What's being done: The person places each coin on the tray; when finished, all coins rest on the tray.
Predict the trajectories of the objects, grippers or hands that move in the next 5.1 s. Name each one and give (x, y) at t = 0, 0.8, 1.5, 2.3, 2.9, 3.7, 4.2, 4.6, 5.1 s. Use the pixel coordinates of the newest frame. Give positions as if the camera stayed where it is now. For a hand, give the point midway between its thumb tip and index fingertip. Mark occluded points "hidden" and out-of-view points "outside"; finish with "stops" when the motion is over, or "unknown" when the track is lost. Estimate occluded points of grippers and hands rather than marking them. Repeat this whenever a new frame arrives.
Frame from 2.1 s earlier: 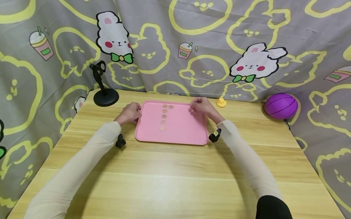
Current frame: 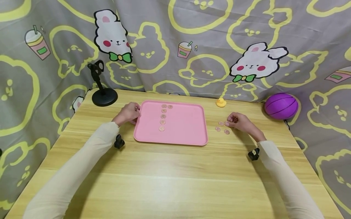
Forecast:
small copper coin: (227, 124) (208, 117) (177, 112) (171, 111) stops
right hand: (228, 123) (209, 113) (179, 110) (172, 111) (172, 111) (185, 108) (209, 112) (222, 116) (222, 124)

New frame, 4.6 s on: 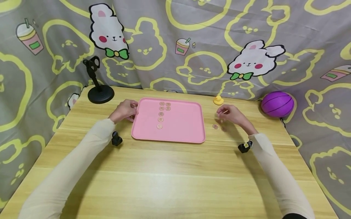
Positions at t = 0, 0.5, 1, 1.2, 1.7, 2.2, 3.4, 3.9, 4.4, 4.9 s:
small copper coin: (218, 121) (219, 122) (219, 122) (220, 120) (209, 114) (183, 113) (169, 113) stops
right hand: (219, 114) (219, 122) (220, 123) (221, 120) (209, 114) (185, 112) (170, 113) (170, 114) (173, 113) (188, 110)

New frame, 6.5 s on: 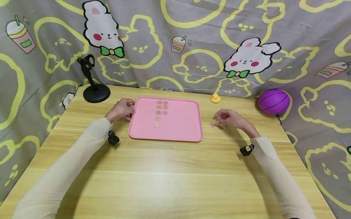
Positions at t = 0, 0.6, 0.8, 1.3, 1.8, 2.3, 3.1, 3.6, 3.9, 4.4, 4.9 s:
small copper coin: (220, 127) (220, 127) (220, 126) (221, 124) (219, 121) (204, 114) (177, 118) (169, 118) (167, 118) stops
right hand: (217, 121) (216, 125) (217, 122) (221, 123) (219, 120) (206, 114) (178, 117) (169, 118) stops

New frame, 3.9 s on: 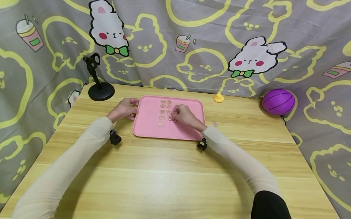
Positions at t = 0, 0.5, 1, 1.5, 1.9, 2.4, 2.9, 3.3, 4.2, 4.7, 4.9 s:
small copper coin: (215, 124) (215, 124) (215, 124) (215, 124) (215, 124) (215, 124) (215, 124) (215, 124) (217, 122) (201, 115) (192, 116)
right hand: (171, 117) (170, 117) (171, 117) (171, 117) (173, 117) (184, 113) (206, 112) (217, 121) (217, 122) (202, 114) (193, 116)

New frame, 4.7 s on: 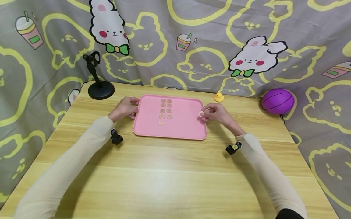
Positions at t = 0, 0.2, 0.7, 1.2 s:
small copper coin: (201, 114) (192, 115) (176, 122) hidden
right hand: (202, 113) (193, 116) (177, 121) unknown

